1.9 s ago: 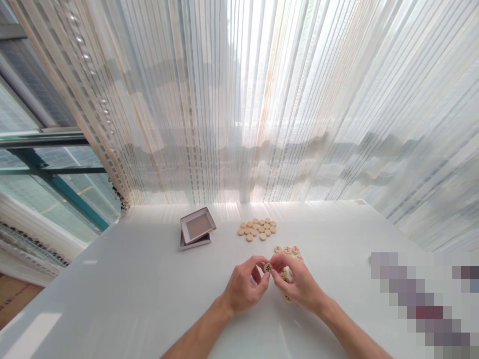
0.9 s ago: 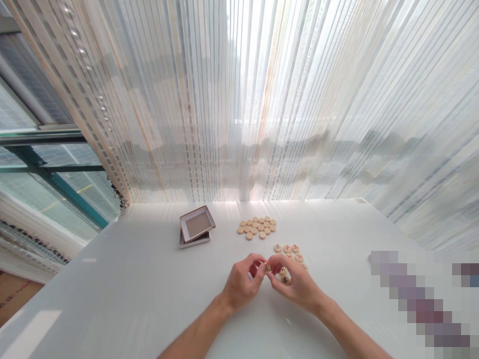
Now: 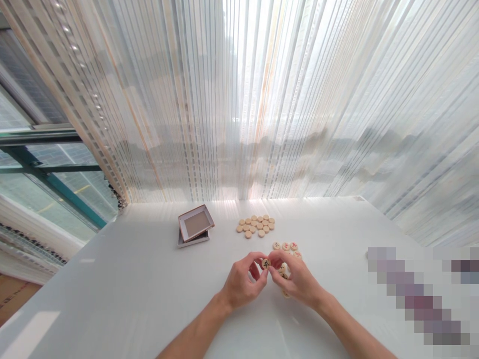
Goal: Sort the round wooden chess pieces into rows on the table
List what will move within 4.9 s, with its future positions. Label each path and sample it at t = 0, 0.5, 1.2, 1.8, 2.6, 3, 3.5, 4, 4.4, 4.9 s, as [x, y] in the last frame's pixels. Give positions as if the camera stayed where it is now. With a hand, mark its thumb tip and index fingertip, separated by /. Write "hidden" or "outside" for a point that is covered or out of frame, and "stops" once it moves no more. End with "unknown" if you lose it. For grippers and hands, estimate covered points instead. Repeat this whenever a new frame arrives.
round wooden chess piece with black character: [266, 263] [268, 268] [267, 266] [268, 267] [267, 266] [267, 265] [261, 257] [262, 254] [264, 246] [267, 247]
left hand: [267, 273]/[268, 259] [268, 277]/[272, 265] [267, 276]/[269, 262] [266, 270]/[268, 264] [267, 276]/[269, 262] [267, 273]/[267, 263] [263, 263]/[262, 255] [263, 259]/[264, 252] [267, 250]/[268, 245] [268, 251]/[269, 244]
right hand: [272, 268]/[269, 266] [271, 266]/[274, 271] [274, 266]/[271, 268] [274, 268]/[270, 269] [274, 267]/[271, 269] [274, 267]/[271, 267] [307, 228]/[306, 228] [302, 228]/[302, 230] stops

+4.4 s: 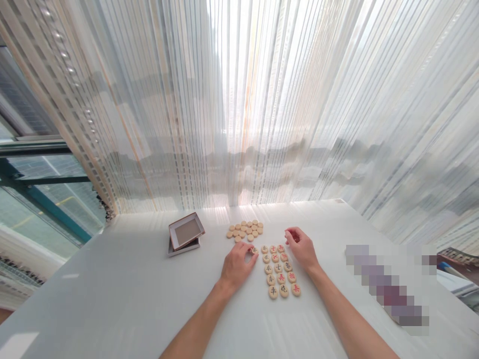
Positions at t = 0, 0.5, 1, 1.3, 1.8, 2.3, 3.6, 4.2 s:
round wooden chess piece with red character: [238, 239] [238, 239] [238, 239] [238, 239] [238, 239] [237, 239] [253, 252] [252, 247]
left hand: [255, 254]/[256, 249] [256, 254]/[257, 248] [255, 253]/[259, 251] [254, 252]/[259, 250] [240, 245]/[242, 236] [241, 246]/[243, 242] [256, 253]/[256, 249] [249, 242]/[252, 244]
right hand: [287, 232]/[286, 233] [286, 232]/[286, 234] [286, 232]/[286, 234] [286, 232]/[286, 234] [286, 232]/[286, 233] [286, 232]/[286, 233] [262, 260]/[254, 253] [253, 249]/[250, 246]

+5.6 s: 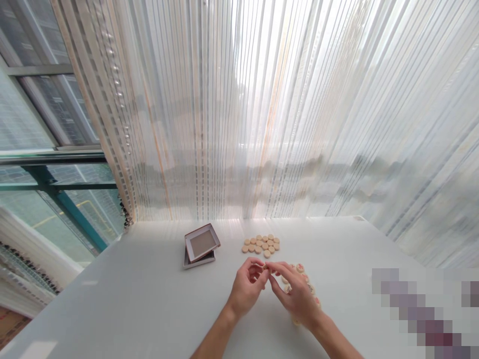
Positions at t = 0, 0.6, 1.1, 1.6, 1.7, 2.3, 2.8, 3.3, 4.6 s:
left hand: [269, 270]/[265, 268] [268, 269]/[270, 263] [272, 275]/[272, 263] [272, 281]/[274, 270] [272, 280]/[273, 269] [271, 274]/[270, 271] [270, 275]/[271, 268] [273, 279]/[272, 269] [269, 272]/[271, 272]
right hand: [273, 277]/[265, 265] [273, 276]/[267, 265] [274, 273]/[272, 269] [273, 270]/[272, 272] [274, 270]/[273, 272] [274, 275]/[270, 272] [275, 274]/[271, 271] [273, 273]/[274, 274] [274, 277]/[269, 271]

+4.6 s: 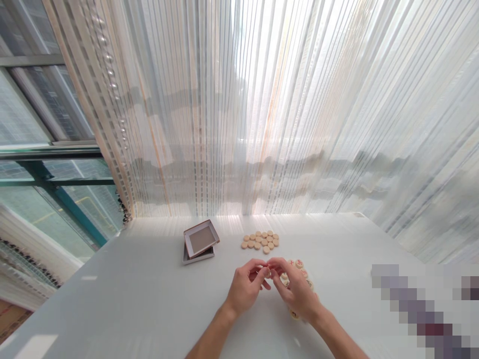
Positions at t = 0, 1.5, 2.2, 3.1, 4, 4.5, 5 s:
round wooden chess piece with red character: [268, 269] [264, 266] [262, 267] [270, 282] [274, 273] stops
left hand: [268, 268]/[270, 268] [268, 269]/[267, 262] [266, 266]/[264, 264] [271, 285]/[273, 284] [272, 277]/[279, 275] [272, 276]/[279, 274] [270, 274]/[275, 270]
right hand: [273, 273]/[268, 267] [283, 261]/[278, 254] [306, 245]/[303, 246] stops

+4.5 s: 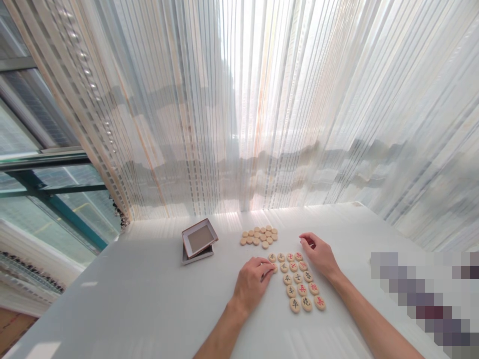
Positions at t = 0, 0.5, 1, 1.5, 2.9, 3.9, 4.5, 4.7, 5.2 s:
round wooden chess piece with black character: [243, 241] [243, 241] [243, 241] [255, 247] [275, 270] [275, 269] stops
left hand: [271, 270]/[278, 268] [269, 269]/[274, 265] [244, 247]/[245, 240] [256, 253]/[258, 249] [274, 273]/[277, 267] [275, 273]/[276, 267] [274, 273]/[273, 265] [274, 272]/[274, 262] [275, 272]/[272, 266]
right hand: [303, 239]/[300, 239] [303, 240]/[300, 239] [303, 239]/[299, 239] [301, 241]/[298, 240] [279, 274]/[276, 273] [281, 274]/[276, 272] [282, 273]/[271, 264] [282, 274]/[270, 261] [281, 273]/[273, 265]

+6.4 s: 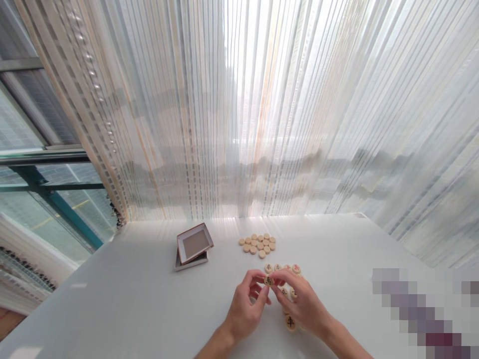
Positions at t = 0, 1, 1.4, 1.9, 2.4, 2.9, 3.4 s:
left hand: [270, 286]/[268, 279] [275, 294]/[275, 283] [273, 290]/[273, 280] [270, 286]/[272, 281] [268, 284]/[272, 280] [272, 289]/[271, 279] [276, 298]/[277, 284]
right hand: [277, 288]/[270, 283] [275, 285]/[273, 288] [278, 288]/[272, 285] [276, 290]/[271, 288] [275, 290]/[269, 288] [275, 287]/[269, 283] [273, 286]/[275, 292]

